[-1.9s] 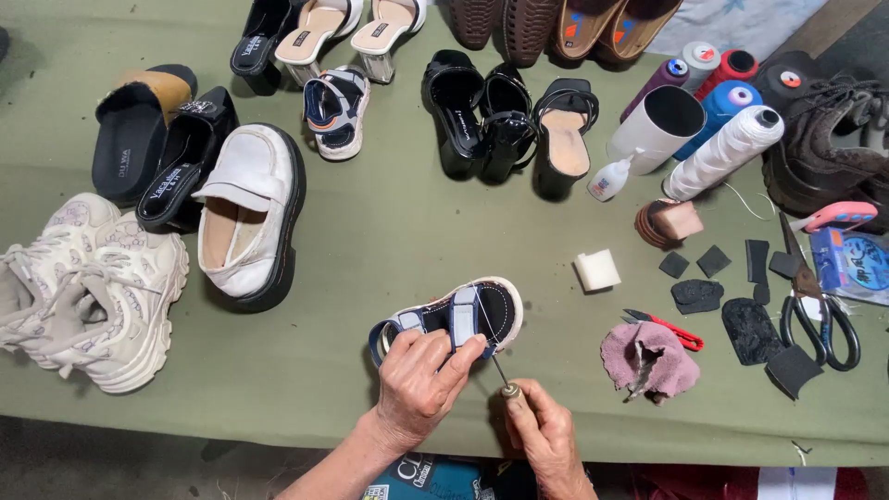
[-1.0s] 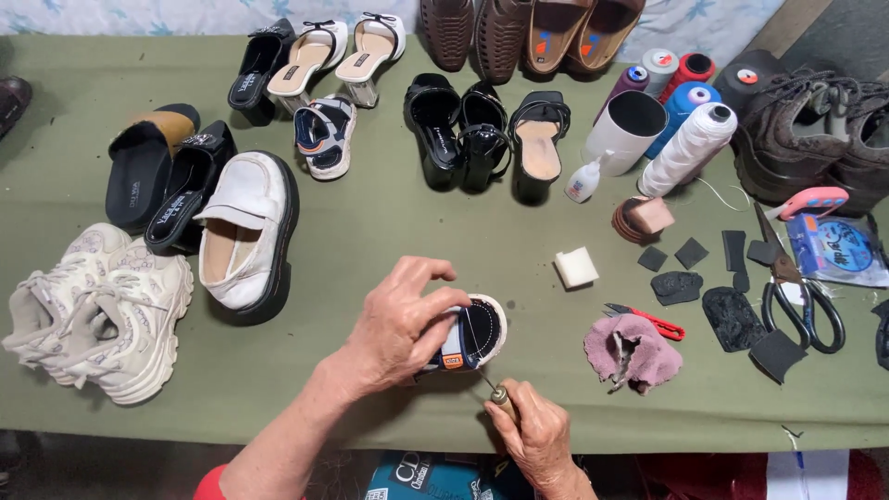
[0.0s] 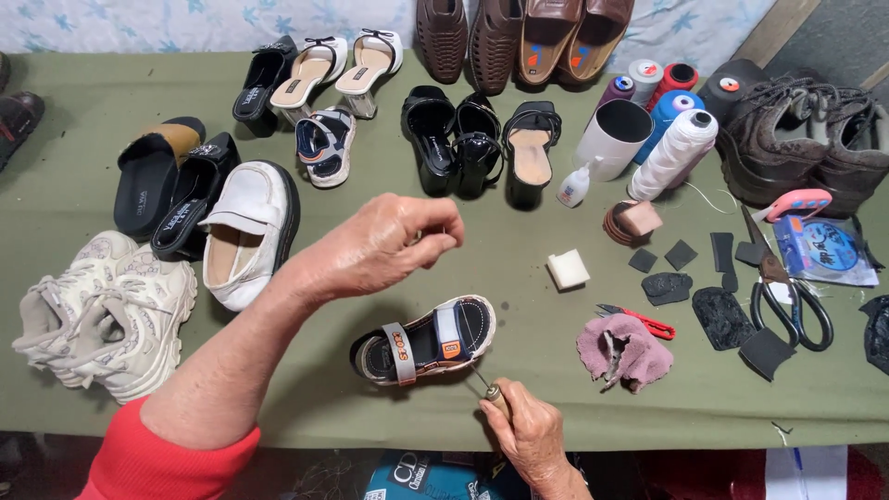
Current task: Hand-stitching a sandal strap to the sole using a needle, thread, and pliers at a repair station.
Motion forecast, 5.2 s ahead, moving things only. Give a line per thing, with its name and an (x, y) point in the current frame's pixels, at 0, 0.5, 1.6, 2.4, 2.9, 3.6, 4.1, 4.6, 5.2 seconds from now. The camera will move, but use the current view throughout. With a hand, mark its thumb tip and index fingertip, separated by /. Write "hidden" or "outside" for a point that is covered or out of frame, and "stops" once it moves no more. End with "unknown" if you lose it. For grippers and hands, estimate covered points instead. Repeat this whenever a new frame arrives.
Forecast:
white stitching thread: (463, 285) (476, 272) (486, 291) (483, 305) (487, 306) (486, 313) (477, 310) (478, 322) (466, 338)
left hand: (448, 242)/(450, 253) (465, 233)/(479, 233) (480, 258)/(474, 288) (469, 311)/(470, 307) (483, 297)/(478, 316) (473, 318)/(474, 318) (460, 316)/(461, 314) (452, 326)/(453, 324) (460, 329)/(462, 325)
right hand: (487, 400)/(497, 390) (494, 390)/(506, 372) (502, 298)/(498, 299) (497, 303)/(492, 311) (494, 305)/(489, 309) (497, 306)/(493, 316) (500, 316)/(489, 304) (500, 314)/(498, 336) (474, 330)/(461, 309)

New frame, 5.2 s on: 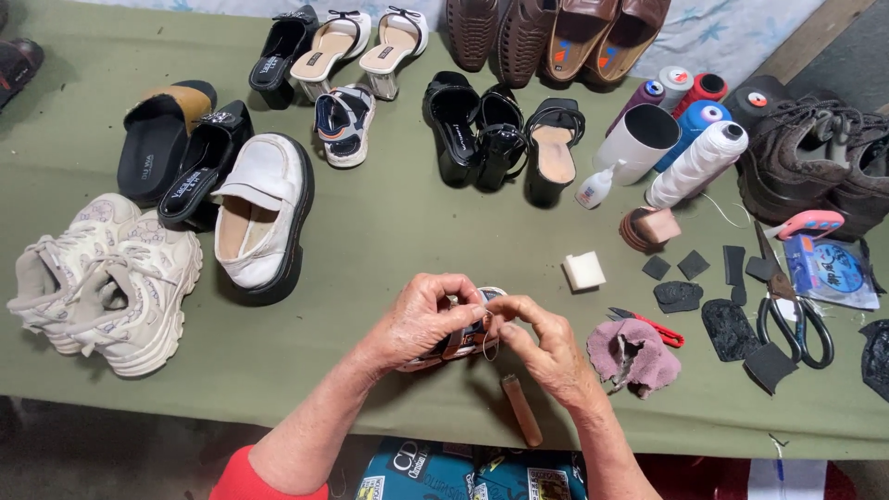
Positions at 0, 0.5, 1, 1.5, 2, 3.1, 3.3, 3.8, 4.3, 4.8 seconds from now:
navy child's sandal with grey straps: (453, 337) (453, 337) (453, 337) (453, 337) (453, 337) (468, 303) (463, 307) (447, 316) (440, 321) (440, 313)
white stitching thread: (490, 333) (486, 324) (488, 320) (490, 313) (527, 299) (516, 299) (509, 306) (488, 329) (479, 342) hidden
left hand: (486, 323)/(487, 320) (473, 310)/(475, 310) (475, 318)/(477, 318) (477, 303)/(466, 333) (440, 314)/(413, 281) (430, 326)/(443, 340) (457, 353)/(418, 334) (466, 364)/(451, 325) (461, 363)/(447, 368) (453, 357)/(449, 348)
right hand: (499, 326)/(485, 303) (491, 323)/(482, 331) (500, 320)/(489, 332) (504, 314)/(502, 321) (534, 289)/(533, 294) (528, 299)/(523, 306) (523, 307)/(518, 309) (510, 326)/(500, 328) (500, 339)/(497, 346) (488, 328)/(486, 332)

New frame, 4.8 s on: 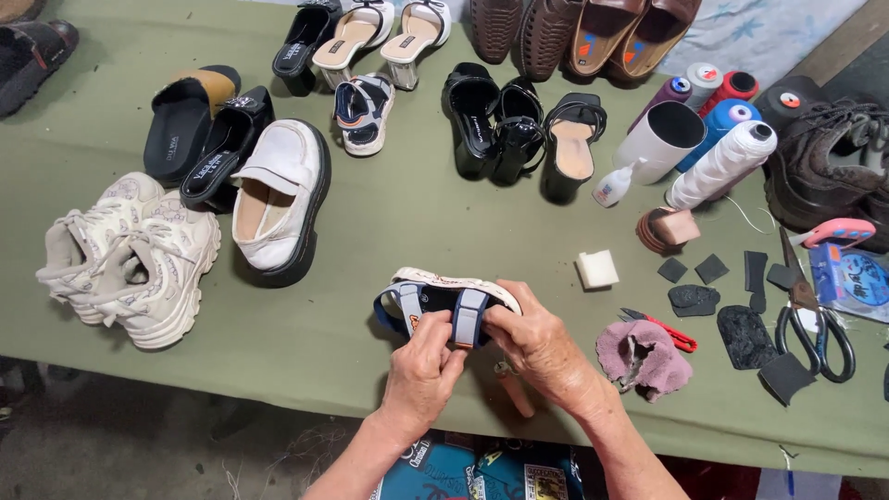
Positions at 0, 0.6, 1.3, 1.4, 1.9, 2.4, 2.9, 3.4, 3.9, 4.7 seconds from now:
navy child's sandal with grey straps: (444, 306) (445, 294) (449, 277) stops
left hand: (456, 350)/(453, 340) (460, 332)/(459, 330) (469, 313)/(464, 315) (469, 314)/(464, 314) (465, 310)/(465, 307) (467, 312)/(468, 305) (467, 315)/(463, 312) (467, 315)/(459, 316) (464, 310)/(465, 305) (467, 311)/(461, 313)
right hand: (492, 323)/(490, 327) (520, 318)/(508, 316) (509, 280)/(500, 284) (506, 281)/(495, 277) (515, 287)/(495, 285) (519, 297)/(491, 287) (510, 291)/(493, 286) (515, 305)/(486, 286) (515, 305)/(487, 290) (514, 288)/(490, 281)

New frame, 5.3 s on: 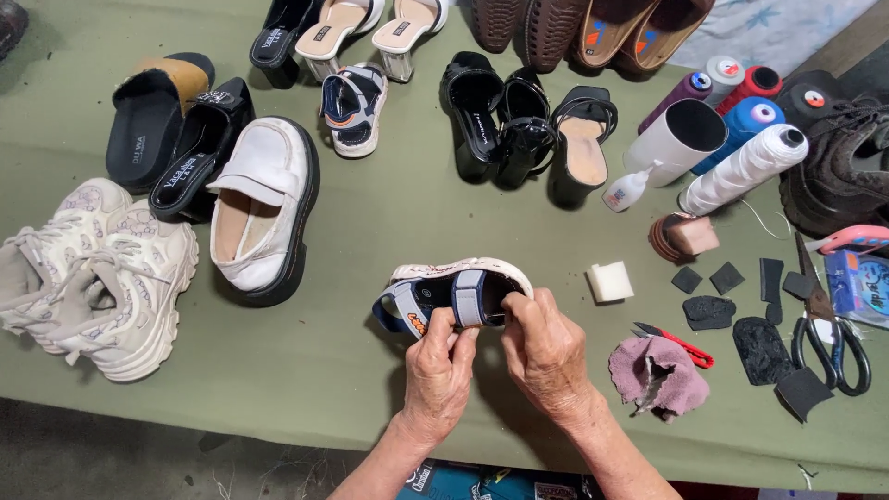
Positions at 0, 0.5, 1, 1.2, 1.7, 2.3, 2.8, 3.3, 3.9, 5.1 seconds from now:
navy child's sandal with grey straps: (451, 296) (453, 301) (442, 335) (447, 341) (445, 334) (446, 337) (456, 338) (451, 321) (444, 343) (469, 369)
wooden-handled stitching awl: hidden (547, 349) (524, 376) (523, 389) (517, 396) (518, 397) (537, 387) (504, 406) (491, 422) hidden
white stitching thread: (495, 318) (510, 338) (506, 378) (513, 392) (507, 391) (507, 389) (518, 389) (504, 368) (493, 393) (505, 444)
left hand: (472, 332)/(465, 330) (472, 333)/(465, 331) (465, 369)/(467, 356) (469, 382)/(464, 365) (470, 377)/(465, 376) (466, 386)/(464, 387) (475, 385)/(473, 390) (464, 362)/(459, 348) (457, 390)/(454, 367) (480, 420)/(468, 427)
right hand: (522, 317)/(508, 302) (546, 357)/(562, 329) (519, 379)/(521, 366) (518, 392)/(517, 383) (506, 407)/(500, 389) (507, 408)/(505, 390) (536, 389)/(533, 387) (493, 414)/(491, 412) (482, 435)/(474, 420) (519, 439)/(526, 389)

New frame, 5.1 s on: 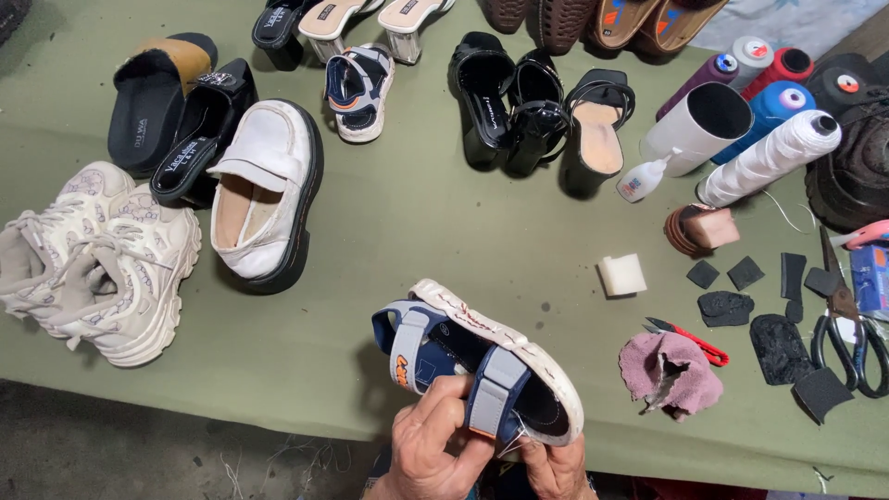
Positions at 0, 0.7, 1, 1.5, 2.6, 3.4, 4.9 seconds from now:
navy child's sandal with grey straps: (475, 364) (479, 370) (474, 368) (451, 359) (441, 359) (418, 339) (418, 295)
wooden-handled stitching awl: hidden hidden hidden (526, 420) (511, 434) (496, 416) (490, 344)
white stitching thread: (511, 443) (519, 449) (524, 443) (504, 423) (491, 432) (475, 403) (497, 335)
left hand: (486, 418)/(473, 425) (486, 423)/(469, 442) (483, 415)/(476, 436) (462, 406)/(466, 417) (449, 406)/(440, 425) (433, 382)/(437, 390) (440, 326)/(439, 340)
right hand: (526, 435)/(534, 385) (532, 441)/(535, 389) (535, 439)/(524, 405) (524, 433)/(513, 420) (508, 440)/(494, 441) (488, 432)/(493, 399) (516, 346)/(514, 366)

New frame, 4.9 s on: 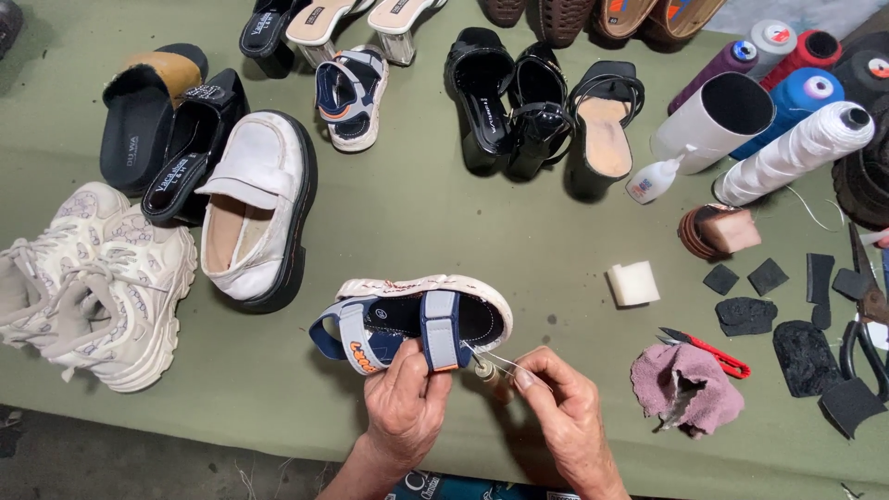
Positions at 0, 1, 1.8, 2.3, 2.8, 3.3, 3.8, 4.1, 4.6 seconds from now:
navy child's sandal with grey straps: (413, 324) (421, 352) (436, 361) (445, 361) (450, 340) (438, 334) (440, 336) stops
wooden-handled stitching awl: (490, 375) (496, 385) hidden hidden hidden hidden (507, 403) (509, 410) hidden
white stitching thread: (499, 362) (492, 376) (494, 383) (499, 388) (504, 392) (509, 397) (511, 396) (526, 398) (503, 404)
left hand: (437, 357)/(436, 372) (462, 384)/(450, 387) (471, 395)/(461, 410) (481, 399)/(469, 410) (471, 385)/(475, 379) (459, 384)/(465, 382) (457, 390)/(463, 387) (459, 394)/(465, 395) (460, 399)/(456, 396)
right hand: (519, 375)/(516, 396) (510, 385)/(512, 365) (511, 391)/(518, 370) (514, 393)/(516, 368) (514, 389)/(515, 347) (524, 418)/(540, 374) (521, 407)/(520, 405) (553, 382)/(546, 366) (499, 419)/(515, 389)

